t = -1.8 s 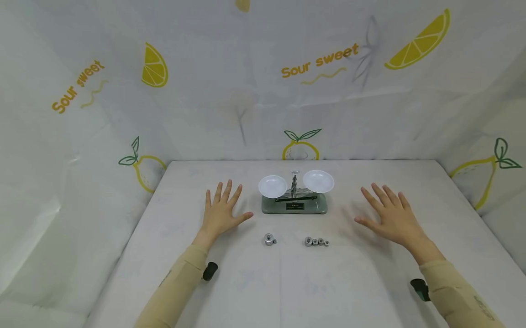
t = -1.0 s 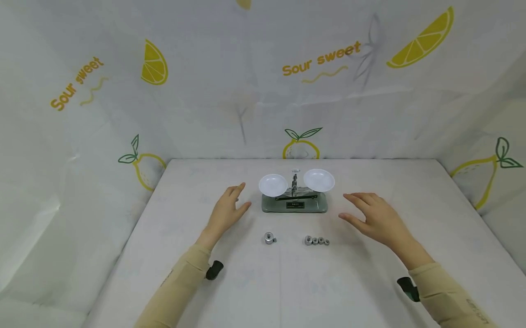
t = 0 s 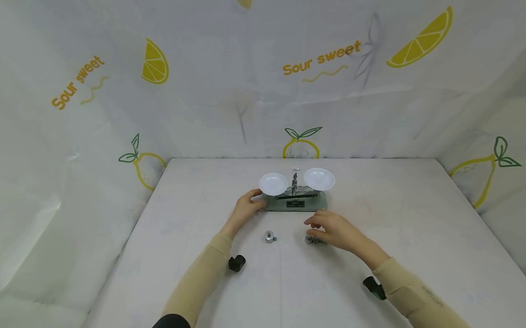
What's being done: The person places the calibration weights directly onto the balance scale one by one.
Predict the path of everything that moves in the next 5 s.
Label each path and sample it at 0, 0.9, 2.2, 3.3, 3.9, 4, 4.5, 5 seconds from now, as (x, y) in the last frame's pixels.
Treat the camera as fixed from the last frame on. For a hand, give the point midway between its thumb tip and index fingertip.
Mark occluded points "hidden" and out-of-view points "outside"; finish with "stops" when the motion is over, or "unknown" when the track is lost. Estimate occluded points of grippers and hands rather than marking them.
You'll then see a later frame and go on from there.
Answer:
small silver calibration weight: hidden hidden (327, 239) (331, 195) (315, 175) stops
right hand: (314, 231) (321, 238) (335, 240) (341, 199) (324, 176) (322, 175) (319, 177) (318, 178)

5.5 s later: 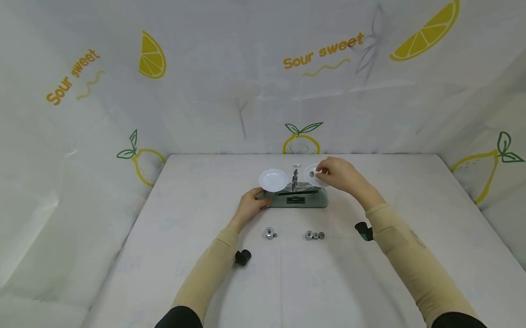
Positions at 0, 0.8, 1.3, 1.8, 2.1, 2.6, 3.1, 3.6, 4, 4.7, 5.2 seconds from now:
medium silver calibration weight: (321, 235) (321, 235) (321, 235) (321, 235) (322, 235) (326, 228) (326, 210) (327, 182) (325, 170) (319, 169) (316, 173)
right hand: (324, 175) (330, 207) (328, 230) (328, 238) (328, 237) (333, 231) (333, 214) (334, 186) (333, 173) (326, 170) (326, 171)

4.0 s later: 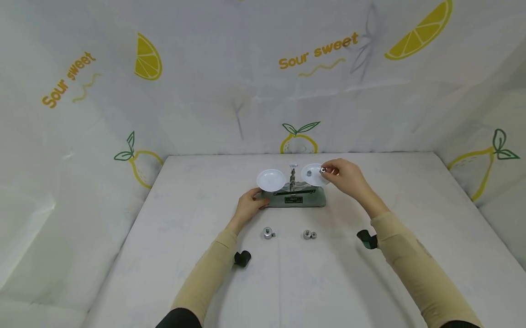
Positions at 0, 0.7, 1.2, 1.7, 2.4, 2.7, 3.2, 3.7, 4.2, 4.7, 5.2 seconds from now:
medium silver calibration weight: (313, 235) (313, 235) (313, 235) (313, 235) (313, 235) (313, 235) (313, 235) (313, 234) (313, 234) (316, 226) (321, 195)
right hand: (330, 173) (323, 169) (323, 170) (324, 171) (331, 187) (335, 202) (324, 232) (320, 237) (321, 236) (324, 228) (327, 199)

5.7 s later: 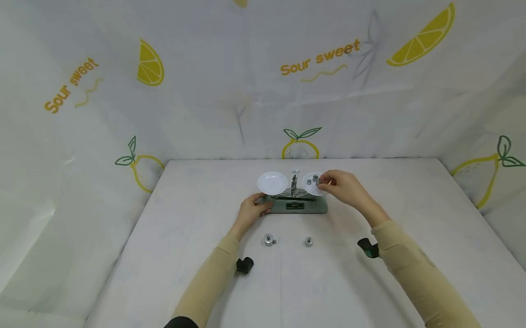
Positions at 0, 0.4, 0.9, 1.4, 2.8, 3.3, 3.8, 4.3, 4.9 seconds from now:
large silver calibration weight: (309, 241) (309, 241) (309, 241) (309, 241) (309, 241) (309, 241) (308, 240) (308, 240) (311, 228)
right hand: (326, 185) (326, 184) (326, 184) (327, 183) (315, 222) (314, 237) (315, 244) (315, 243) (317, 231)

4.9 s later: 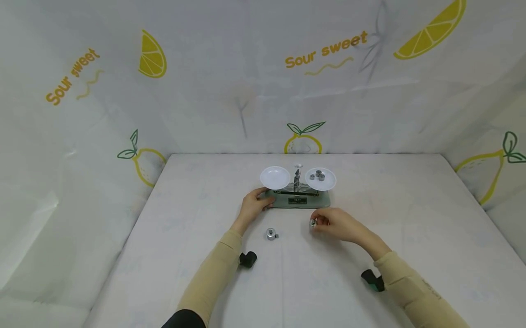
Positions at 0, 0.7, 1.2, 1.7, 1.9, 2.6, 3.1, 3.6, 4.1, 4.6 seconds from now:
large silver calibration weight: (314, 223) (322, 185) (321, 179) stops
right hand: (320, 226) (328, 187) (327, 180) (326, 181) (325, 181) (325, 177) (327, 178) (327, 186) (336, 201) (341, 202)

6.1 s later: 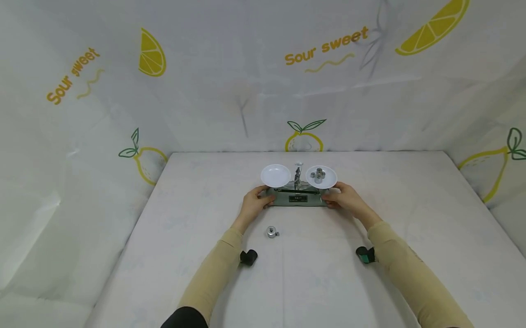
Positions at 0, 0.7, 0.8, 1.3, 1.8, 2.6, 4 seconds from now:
left hand: (278, 193) (278, 192) (279, 192) (277, 196) (277, 206) (278, 213) (278, 234)

